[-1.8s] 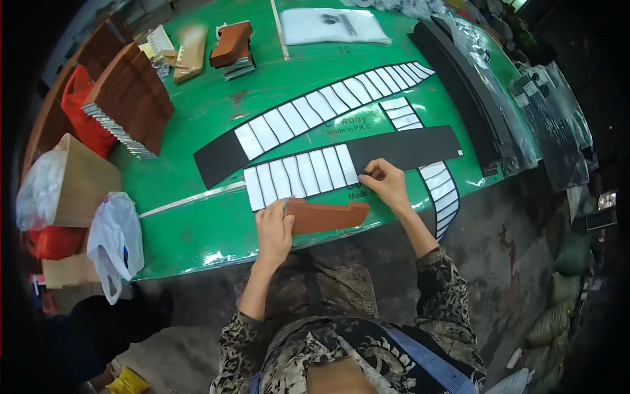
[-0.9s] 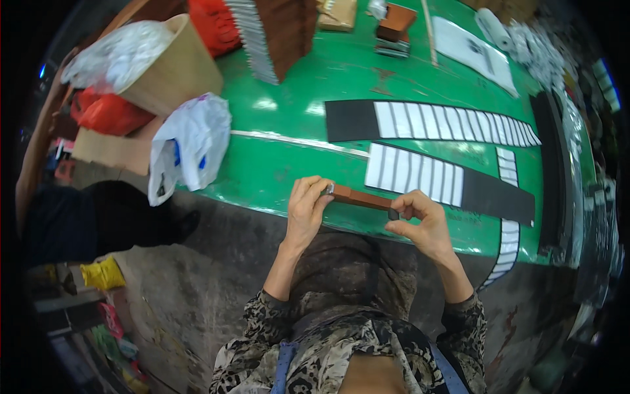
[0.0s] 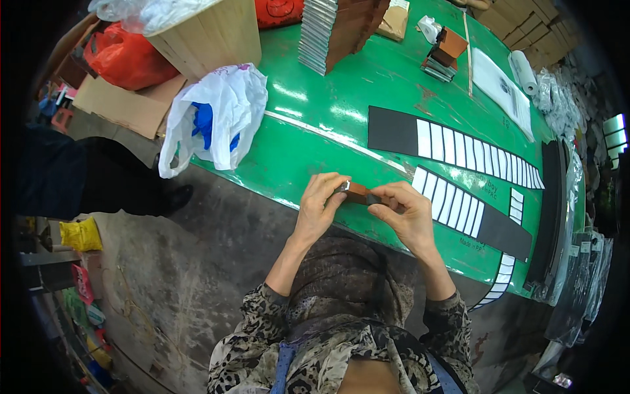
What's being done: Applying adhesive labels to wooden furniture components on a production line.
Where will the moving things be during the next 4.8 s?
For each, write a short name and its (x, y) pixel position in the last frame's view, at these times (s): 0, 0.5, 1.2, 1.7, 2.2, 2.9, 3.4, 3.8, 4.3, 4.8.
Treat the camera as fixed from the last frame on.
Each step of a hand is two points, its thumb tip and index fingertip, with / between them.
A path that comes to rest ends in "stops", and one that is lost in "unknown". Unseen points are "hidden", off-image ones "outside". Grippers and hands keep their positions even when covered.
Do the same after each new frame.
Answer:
brown wooden furniture leg with metal tip: (366, 196) (373, 198) (372, 198) (372, 198) (382, 202) (379, 204) (378, 193) stops
small black adhesive foam pad: (373, 199) (365, 196) (363, 196) (362, 196) (355, 196) (339, 182) hidden hidden hidden hidden
left hand: (345, 195)/(347, 179) (355, 201)/(353, 182) (359, 202)/(353, 186) (356, 203)/(353, 185) (348, 201)/(358, 188) (333, 188)/(341, 176) (382, 141)/(391, 124) (393, 128)/(389, 119) (399, 128)/(398, 121) (393, 129)/(403, 110)
right hand: (369, 209)/(374, 192) (360, 205)/(365, 189) (360, 204)/(365, 190) (358, 206)/(362, 189) (404, 216)/(416, 194) (426, 194)/(429, 184) (407, 139)/(410, 126) (403, 148)/(410, 123) (409, 132)/(413, 122) (413, 131)/(416, 125)

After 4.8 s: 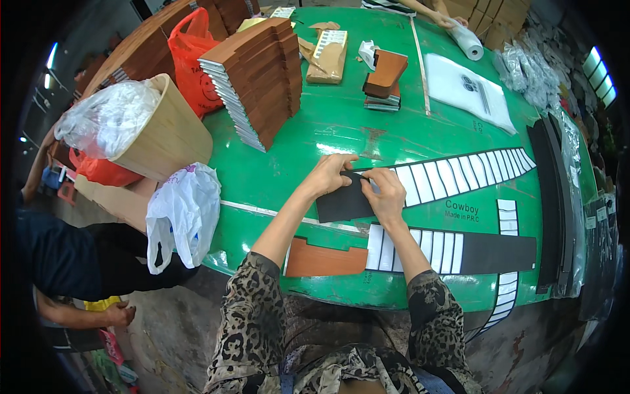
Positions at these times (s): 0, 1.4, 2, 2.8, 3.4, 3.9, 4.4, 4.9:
brown wooden furniture leg with metal tip: (325, 260) (325, 260) (325, 260) (325, 260) (317, 272) (318, 266) stops
small black adhesive foam pad: hidden hidden hidden hidden (283, 264) (291, 259) stops
small black adhesive foam pad: (354, 174) (374, 255) (372, 267) (420, 274) (388, 281) (362, 274) stops
left hand: (347, 182)/(354, 158) (369, 262)/(362, 257) (365, 269)/(358, 266) (294, 268)/(290, 252) (333, 275)/(337, 267) (338, 276)/(346, 269) (345, 275)/(348, 270) (344, 276)/(348, 270)
right hand: (366, 180)/(367, 173) (407, 255)/(419, 235) (382, 279)/(389, 272) (415, 285)/(423, 274) (388, 293)/(392, 278) (368, 282)/(367, 269) stops

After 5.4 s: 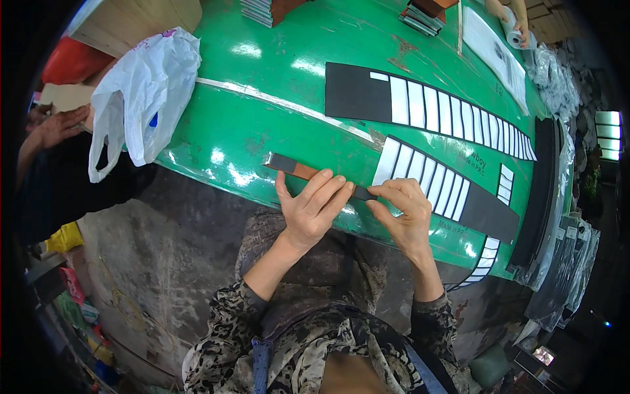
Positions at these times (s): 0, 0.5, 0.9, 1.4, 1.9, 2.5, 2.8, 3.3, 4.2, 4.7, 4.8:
brown wooden furniture leg with metal tip: (314, 174) (323, 178) (337, 180) (337, 181) (322, 182) (317, 188) (323, 196) (399, 153) outside outside outside
small black adhesive foam pad: (283, 164) (280, 157) (278, 144) (277, 148) (279, 153) (291, 144) (288, 152) (351, 69) outside hidden hidden
small black adhesive foam pad: (364, 193) (363, 192) (359, 182) (363, 187) (356, 186) (364, 184) (368, 184) (418, 116) (487, 10) hidden hidden
left hand: (341, 195)/(350, 187) (337, 189)/(348, 181) (338, 185)/(346, 173) (335, 187)/(351, 177) (335, 192)/(352, 181) (290, 161)/(279, 132) (287, 171)/(280, 144) (325, 151)/(328, 131) (298, 149)/(305, 141) (306, 161)/(315, 152) (308, 161)/(317, 152)
right hand: (369, 204)/(372, 189) (367, 210)/(382, 177) (359, 198)/(371, 178) (360, 195)/(372, 181) (360, 204)/(365, 185) (362, 196)/(362, 179) (371, 193)/(379, 171) (435, 155)/(445, 130) (488, 22)/(498, 14) (438, 12)/outside (440, 13)/outside

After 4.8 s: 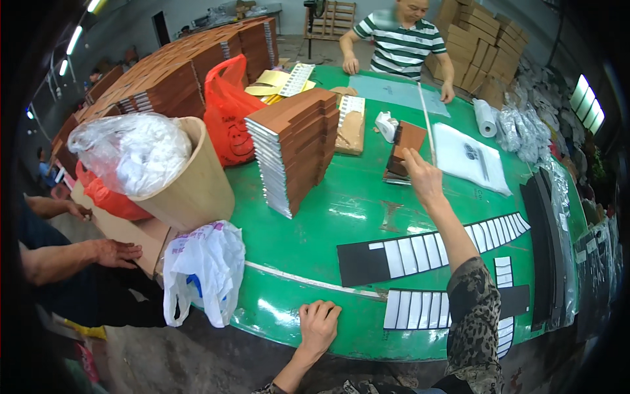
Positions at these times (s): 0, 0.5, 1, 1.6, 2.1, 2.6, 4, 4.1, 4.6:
brown wooden furniture leg with metal tip: (291, 107) (291, 107) (300, 104) (359, 356) (349, 332) (347, 326) (353, 334) stops
left hand: (333, 315)/(339, 308) (284, 169)/(274, 141) (299, 131)/(282, 90) (345, 347)/(338, 331) (331, 311)/(323, 295) (320, 315)/(313, 297) (443, 337)/(456, 326) (453, 309)/(461, 299) (451, 291)/(449, 286)
right hand: (408, 166)/(407, 154) (402, 310)/(415, 312) (419, 339)/(421, 337) (379, 355)/(382, 342) (362, 346)/(364, 332) (361, 341)/(365, 326) (476, 312)/(477, 303) (474, 315)/(477, 305) (474, 297)/(473, 290)

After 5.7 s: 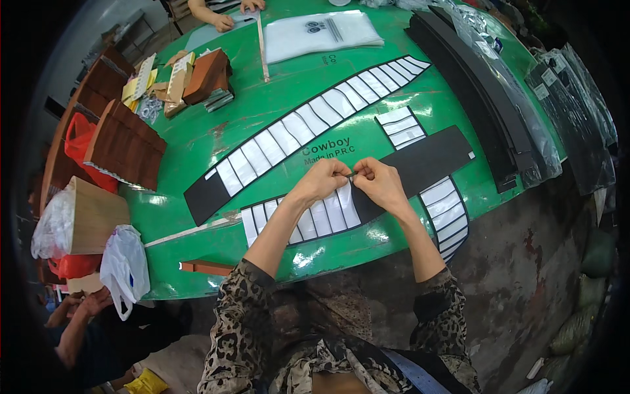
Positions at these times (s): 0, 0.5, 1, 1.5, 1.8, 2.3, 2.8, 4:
small black adhesive foam pad: (352, 176) (355, 177) (365, 172) (343, 219) (324, 253) (270, 286) hidden (261, 267)
left hand: (345, 183)/(346, 178) (345, 182)/(346, 178) (340, 176)/(340, 169) (336, 213)/(341, 216) (322, 258)/(320, 252) (271, 292)/(262, 290) (264, 316)/(260, 309) (65, 237)/(66, 231)
right hand: (354, 178)/(358, 168) (359, 178)/(359, 171) (371, 167)/(370, 157) (357, 231)/(358, 234) (336, 263)/(338, 264) (291, 284)/(288, 273) (290, 306)/(284, 296) (269, 268)/(265, 259)

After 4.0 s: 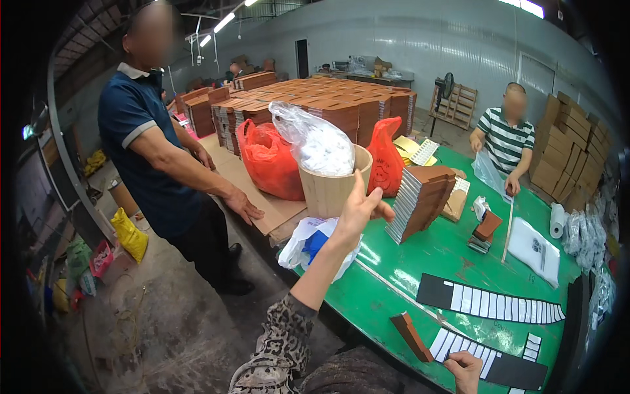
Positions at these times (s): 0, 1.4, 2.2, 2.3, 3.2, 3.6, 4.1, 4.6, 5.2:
small black adhesive foam pad: (450, 359) hidden (465, 360) (465, 360) (465, 368) (480, 366) (467, 366) (446, 362) (435, 350)
left hand: (378, 188)/(354, 173) (311, 140)/(287, 144) (302, 139)/(284, 145) (303, 140)/(287, 143) (448, 344)/(469, 329) outside (380, 336)/(387, 332) (393, 325)/(401, 305) (395, 326)/(400, 315)
right hand: (445, 363)/(446, 356) (458, 358)/(457, 356) (463, 365)/(462, 364) (463, 366)/(462, 364) (459, 374)/(459, 370) (472, 369)/(476, 362) (463, 370)/(462, 367) (444, 367)/(440, 363) (422, 346)/(427, 337)

